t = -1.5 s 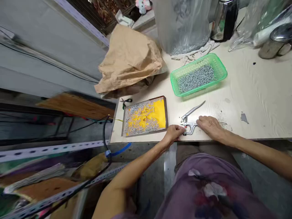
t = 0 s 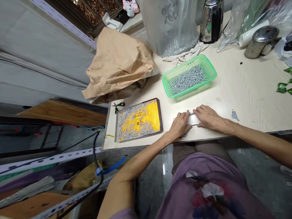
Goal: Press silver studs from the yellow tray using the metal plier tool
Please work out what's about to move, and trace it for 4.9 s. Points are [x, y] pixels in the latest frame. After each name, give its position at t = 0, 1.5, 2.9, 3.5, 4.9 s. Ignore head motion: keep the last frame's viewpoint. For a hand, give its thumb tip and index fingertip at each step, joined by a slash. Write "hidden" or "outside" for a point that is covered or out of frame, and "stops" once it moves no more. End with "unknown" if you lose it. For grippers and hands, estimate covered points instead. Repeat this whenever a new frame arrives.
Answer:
silver metal pliers: [192, 120] [181, 121] [182, 121] [187, 120] [186, 121]
left hand: [191, 125]/[191, 111] [200, 137]/[205, 134] [177, 126]/[176, 128] [184, 127]/[181, 130] [181, 127]/[179, 130]
right hand: [198, 123]/[193, 113] [177, 125]/[180, 127] [192, 122]/[194, 125] [195, 122]/[195, 124] [193, 121]/[188, 110]

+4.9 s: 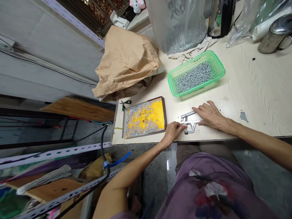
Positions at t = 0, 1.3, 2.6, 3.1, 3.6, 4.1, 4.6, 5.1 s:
silver metal pliers: [191, 121] [194, 119] [187, 125] [189, 120] stops
left hand: [186, 126]/[184, 129] [200, 121]/[200, 119] [157, 119]/[158, 121] [176, 123]/[177, 125] [187, 127]/[184, 132] [188, 129]/[183, 133] [189, 131]/[184, 134] [188, 126]/[186, 123]
right hand: [198, 121]/[193, 109] [204, 118]/[204, 117] [173, 88]/[172, 89] [202, 126]/[201, 125] [202, 124]/[202, 127] [203, 125]/[202, 127] [199, 125]/[196, 108] [200, 124]/[200, 113]

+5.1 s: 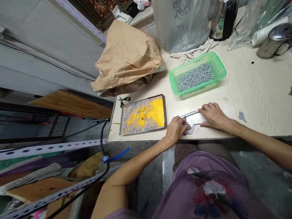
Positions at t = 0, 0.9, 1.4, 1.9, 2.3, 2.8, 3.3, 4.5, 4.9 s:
left hand: [188, 125]/[186, 122] [201, 118]/[198, 119] [201, 122]/[204, 117] [208, 133]/[212, 125] [161, 124]/[164, 122] [152, 108]/[153, 110] [179, 124]/[179, 124] [185, 129]/[184, 132] [185, 130]/[184, 132]
right hand: [200, 123]/[200, 113] [203, 117]/[205, 118] [204, 120]/[201, 109] [188, 118]/[187, 118] [176, 122]/[176, 124] [189, 99]/[186, 98] [200, 124]/[200, 125] [199, 126]/[197, 119] [200, 127]/[195, 107]

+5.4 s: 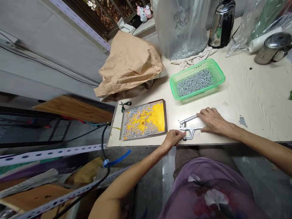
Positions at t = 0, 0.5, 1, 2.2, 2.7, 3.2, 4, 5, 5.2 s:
left hand: [187, 133]/[184, 138] [183, 131]/[184, 129] [199, 126]/[197, 117] [202, 123]/[200, 122] [197, 123]/[197, 122] [198, 122]/[198, 123] [207, 133]/[207, 125] [184, 130]/[182, 133] [183, 124]/[182, 124]
right hand: [201, 128]/[199, 116] [202, 124]/[199, 118] [201, 122]/[200, 119] [207, 122]/[202, 121] [214, 127]/[201, 120] [209, 124]/[203, 120] [201, 112]/[199, 110] [201, 110]/[201, 112] [202, 110]/[202, 112]

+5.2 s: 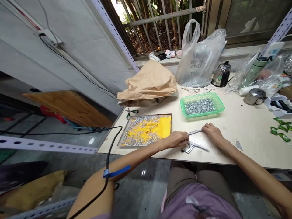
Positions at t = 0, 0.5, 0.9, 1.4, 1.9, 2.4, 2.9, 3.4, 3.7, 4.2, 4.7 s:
left hand: [187, 139]/[187, 140] [160, 119]/[160, 121] [159, 122]/[158, 123] [177, 134]/[177, 135] [189, 146]/[186, 148] [189, 147]/[185, 149] [188, 148]/[186, 150] [190, 148]/[186, 151] [190, 148]/[186, 151] [197, 145]/[199, 134] [200, 143]/[200, 139]
right hand: [204, 130]/[203, 132] [203, 129]/[202, 132] [203, 129]/[202, 132] [197, 145]/[195, 145] [202, 144]/[200, 146] [203, 143]/[201, 146] [199, 145]/[196, 129] [199, 146]/[196, 129] [200, 144]/[197, 133] [200, 144]/[197, 134] [203, 142]/[203, 139]

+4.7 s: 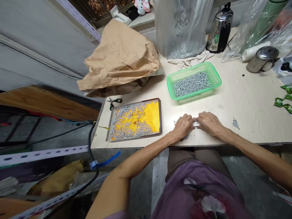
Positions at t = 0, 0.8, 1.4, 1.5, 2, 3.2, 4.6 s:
silver metal pliers: [193, 124] [187, 125] [185, 126] [185, 125] [187, 117] [187, 116] [187, 121]
left hand: [194, 126]/[194, 121] [202, 134]/[204, 128] [143, 119]/[143, 120] [143, 120]/[144, 121] [154, 118]/[155, 118] [179, 118]/[178, 119] [185, 130]/[179, 133]
right hand: [198, 125]/[198, 121] [197, 108]/[196, 110] [191, 130]/[190, 129] [191, 128]/[190, 127] [193, 121]/[192, 120] [197, 123]/[194, 121] [196, 126]/[191, 113]

